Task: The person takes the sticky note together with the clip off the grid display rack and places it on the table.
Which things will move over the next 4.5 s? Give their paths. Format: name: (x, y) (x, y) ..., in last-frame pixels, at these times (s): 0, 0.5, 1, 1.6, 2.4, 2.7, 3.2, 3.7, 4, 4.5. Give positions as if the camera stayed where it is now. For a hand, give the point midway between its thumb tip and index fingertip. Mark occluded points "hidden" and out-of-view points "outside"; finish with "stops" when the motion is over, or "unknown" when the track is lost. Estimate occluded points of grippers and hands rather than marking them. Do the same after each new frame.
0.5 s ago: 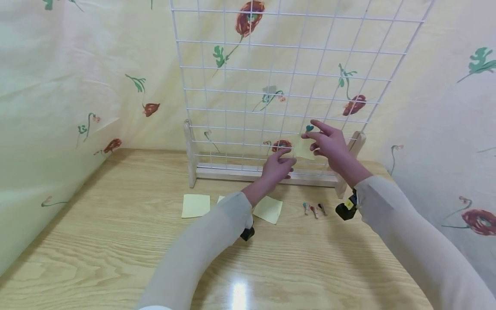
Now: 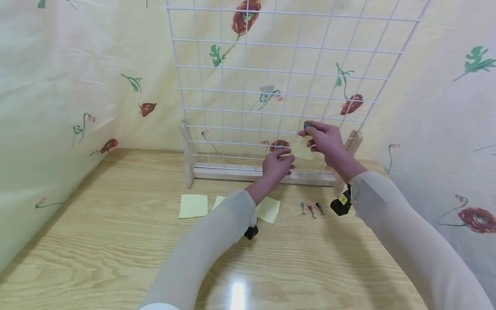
yellow sticky note: (302, 148) (303, 148) (306, 149) (303, 152) (299, 179) (290, 190) (270, 211) (250, 224) (241, 230) (228, 241)
small green heart clip: (307, 127) (306, 128) (307, 125) (313, 126) (320, 155) (322, 164) (325, 181) (329, 190) (331, 194) (329, 200)
left hand: (302, 154) (303, 156) (304, 158) (299, 164) (293, 190) (283, 201) (265, 222) (243, 235) (233, 241) (220, 253)
right hand: (314, 124) (314, 125) (314, 123) (320, 124) (329, 153) (330, 163) (334, 181) (338, 190) (339, 194) (335, 199)

